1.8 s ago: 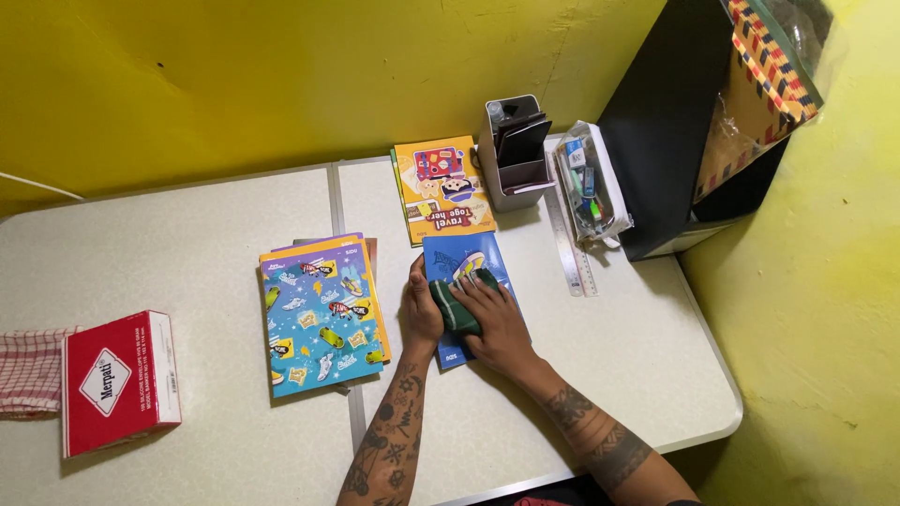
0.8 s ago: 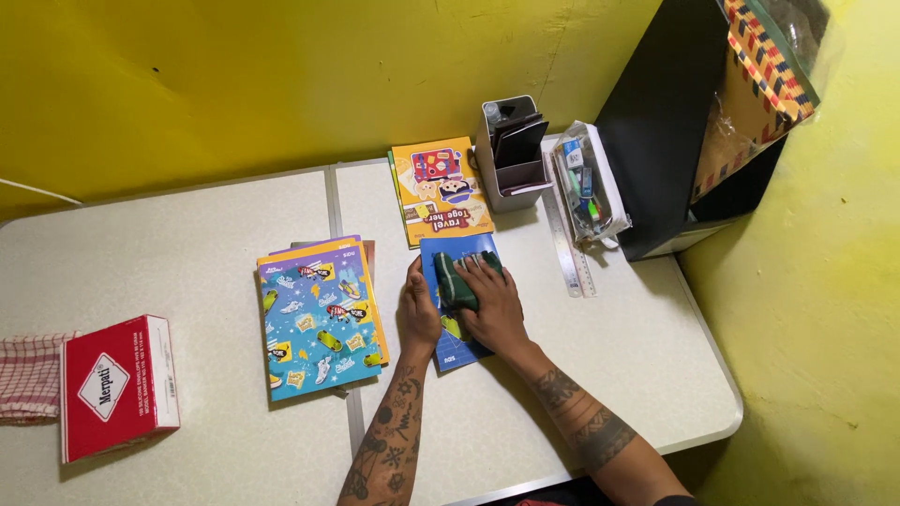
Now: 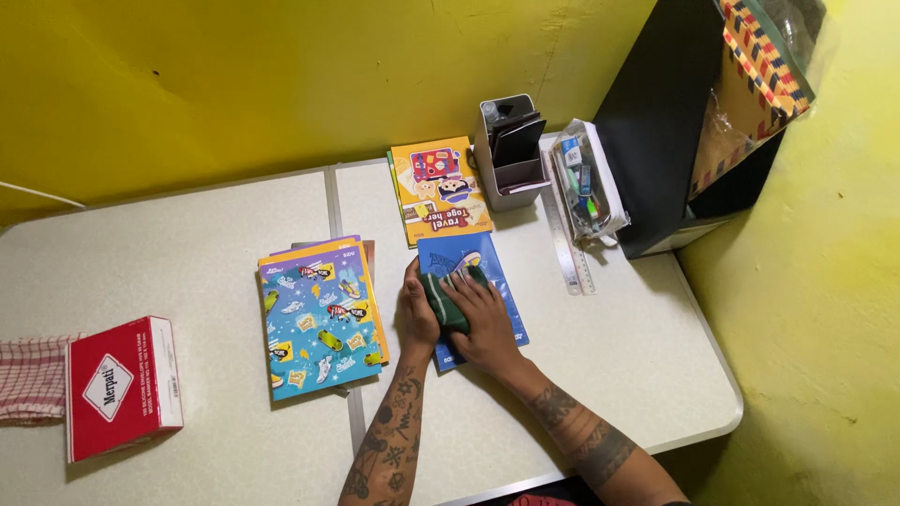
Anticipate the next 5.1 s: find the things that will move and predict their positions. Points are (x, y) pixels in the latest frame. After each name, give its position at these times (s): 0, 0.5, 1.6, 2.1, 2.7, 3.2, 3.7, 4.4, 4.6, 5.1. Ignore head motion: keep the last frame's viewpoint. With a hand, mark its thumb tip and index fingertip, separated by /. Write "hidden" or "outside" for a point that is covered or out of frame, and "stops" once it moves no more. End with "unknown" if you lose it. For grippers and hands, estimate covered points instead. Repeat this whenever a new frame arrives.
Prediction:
dark green cloth: (451, 298) (527, 239) (523, 259) (559, 256) (475, 278) (477, 269) (468, 273) (477, 265) (455, 281) (466, 277)
blue Skate All Day notebook: (470, 298) (467, 292) (475, 272) (474, 272) stops
left hand: (409, 282)/(421, 255) (446, 278)/(434, 268) (460, 286)/(449, 268) (459, 284)/(451, 268) (445, 274)/(453, 270) (442, 271)/(451, 274) (442, 273)/(436, 250) (437, 270)/(433, 249) (428, 270)/(429, 250) (429, 271)/(428, 249)
right hand: (456, 329)/(443, 282) (508, 254)/(519, 232) (498, 271)/(501, 262) (544, 265)/(553, 249) (484, 313)/(471, 268) (481, 299)/(474, 258) (473, 304)/(465, 265) (480, 292)/(479, 253) (460, 311)/(453, 267) (470, 309)/(462, 265)

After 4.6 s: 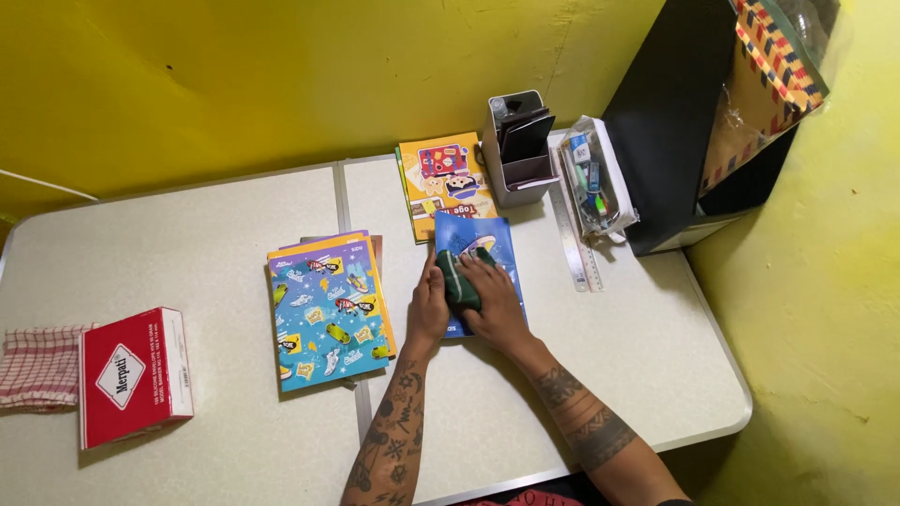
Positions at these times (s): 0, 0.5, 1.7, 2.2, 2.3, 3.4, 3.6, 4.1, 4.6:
dark green cloth: (461, 278) (472, 274) (472, 267) (476, 250) (473, 256) (471, 277) (472, 267) (471, 276) (470, 267)
right hand: (466, 309)/(459, 264) (475, 307)/(468, 263) (473, 295)/(475, 259) (473, 278)/(474, 241) (472, 285)/(473, 247) (476, 306)/(468, 268) (476, 296)/(471, 260) (478, 301)/(474, 263) (475, 293)/(474, 256)

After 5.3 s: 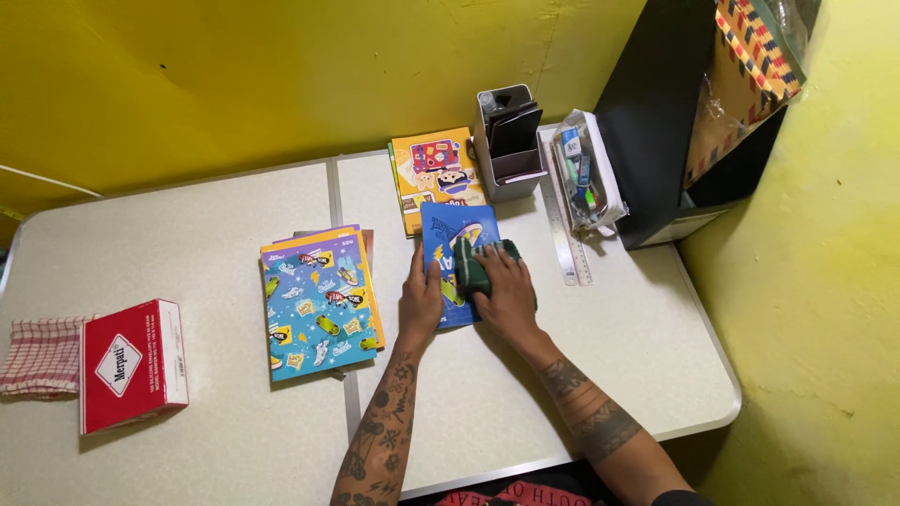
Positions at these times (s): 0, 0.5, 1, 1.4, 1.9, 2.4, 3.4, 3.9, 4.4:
dark green cloth: (480, 267) (491, 280) (461, 261) (511, 238) (517, 241) (515, 255) (516, 261) (518, 258) (447, 251)
blue Skate All Day notebook: (464, 266) (461, 264) (467, 266) (465, 260) (466, 264) (466, 261) (437, 176) stops
left hand: (436, 261)/(424, 240) (439, 265)/(420, 244) (437, 266)/(431, 244) (430, 265)/(427, 242) (435, 260)/(427, 239) (437, 260)/(429, 240) (410, 173)/(395, 153) (418, 180)/(395, 166) (325, 275)/(284, 262)
right hand: (479, 293)/(479, 255) (493, 311)/(486, 271) (462, 292)/(454, 246) (496, 261)/(510, 231) (495, 252)/(496, 252) (502, 249)/(497, 252) (519, 252)/(518, 242) (518, 250)/(518, 242) (453, 240)/(446, 237)

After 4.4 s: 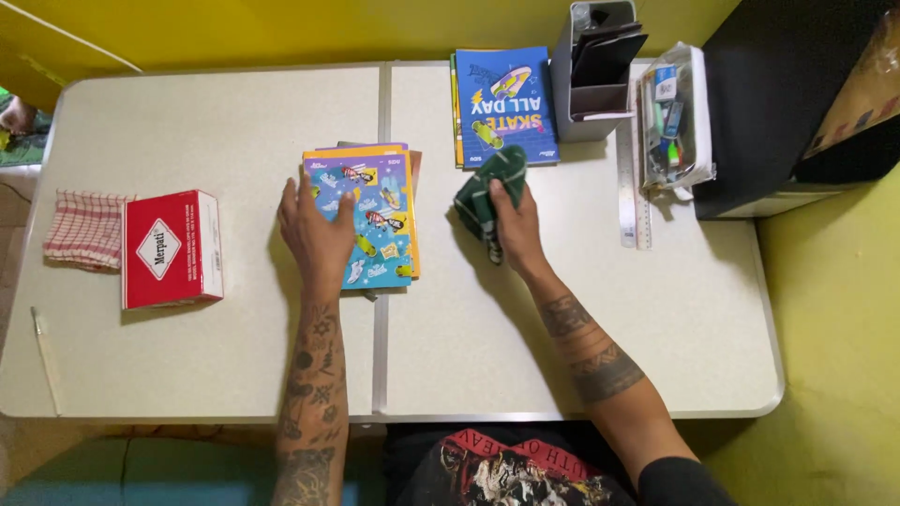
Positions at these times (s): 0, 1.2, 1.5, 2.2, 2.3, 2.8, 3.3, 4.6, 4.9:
dark green cloth: (489, 194) (544, 234) (565, 199) (558, 185) (562, 195) (530, 234) (531, 235) (600, 100) (598, 102)
teal and purple patterned notebook: (359, 222) (545, 247) (542, 242) (526, 236) stops
left hand: (355, 199)/(314, 179) (513, 209)/(527, 200) (508, 210)/(525, 205) (494, 206)/(497, 185) (495, 207)/(500, 185) (498, 199)/(488, 180) (470, 171)/(458, 151) (573, 98)/(559, 78) (571, 98)/(557, 45)
right hand: (499, 183)/(491, 178) (526, 256)/(550, 216) (547, 213)/(575, 186) (525, 197)/(551, 173) (535, 205)/(567, 184) (511, 254)/(529, 219) (510, 255)/(526, 220) (596, 113)/(622, 60) (595, 115)/(620, 69)

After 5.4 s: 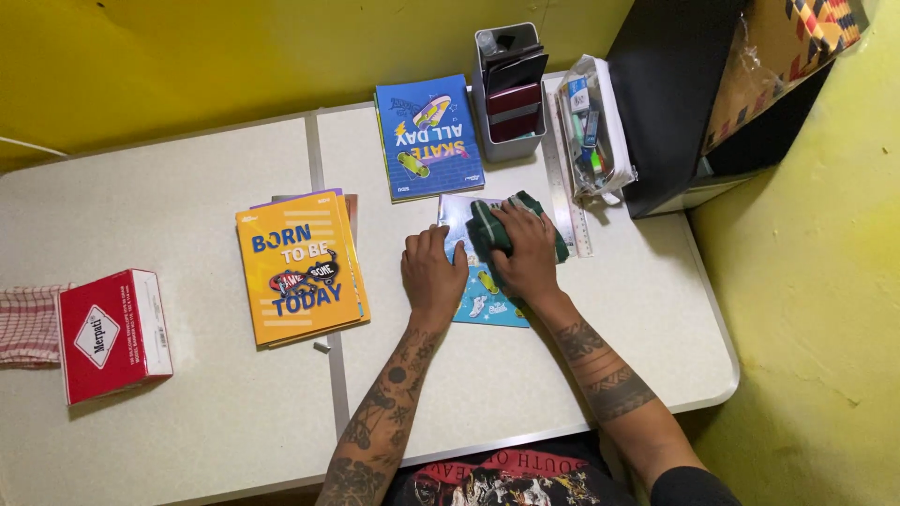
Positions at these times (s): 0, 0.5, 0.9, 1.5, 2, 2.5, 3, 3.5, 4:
dark green cloth: (506, 229) (463, 255) (458, 251) (460, 242) (461, 245) (471, 230) (471, 238) (475, 223) (470, 239)
left hand: (461, 246)/(445, 229) (430, 242)/(433, 216) (420, 237)/(425, 219) (424, 236)/(424, 221) (422, 236)/(423, 223) (424, 234)/(421, 220) (426, 230)/(426, 215) (432, 234)/(424, 208) (432, 235)/(425, 210)
right hand: (497, 248)/(496, 208) (469, 283)/(455, 234) (469, 267)/(458, 221) (445, 273)/(451, 225) (458, 272)/(451, 231) (455, 245)/(468, 213) (461, 259)/(462, 227) (459, 240)/(461, 207) (465, 259)/(465, 230)

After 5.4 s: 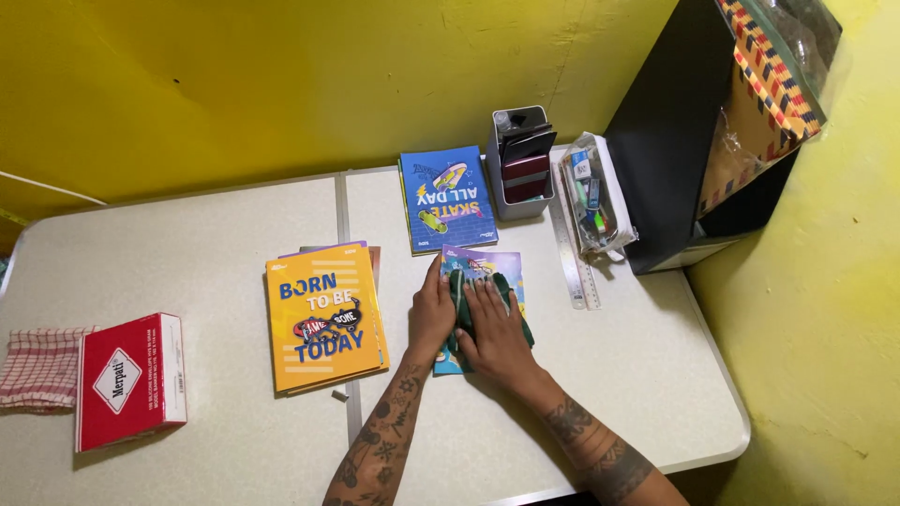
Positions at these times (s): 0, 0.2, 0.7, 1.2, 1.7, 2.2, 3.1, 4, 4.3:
dark green cloth: (481, 302) (479, 298) (481, 293) (493, 278) (498, 275) (483, 292) (506, 275) (472, 288) (487, 271)
right hand: (460, 333)/(469, 286) (470, 323)/(473, 281) (464, 321)/(456, 282) (465, 295)/(473, 256) (479, 289)/(480, 255) (473, 313)/(464, 278) (487, 285)/(491, 253) (459, 315)/(467, 279) (477, 284)/(485, 251)

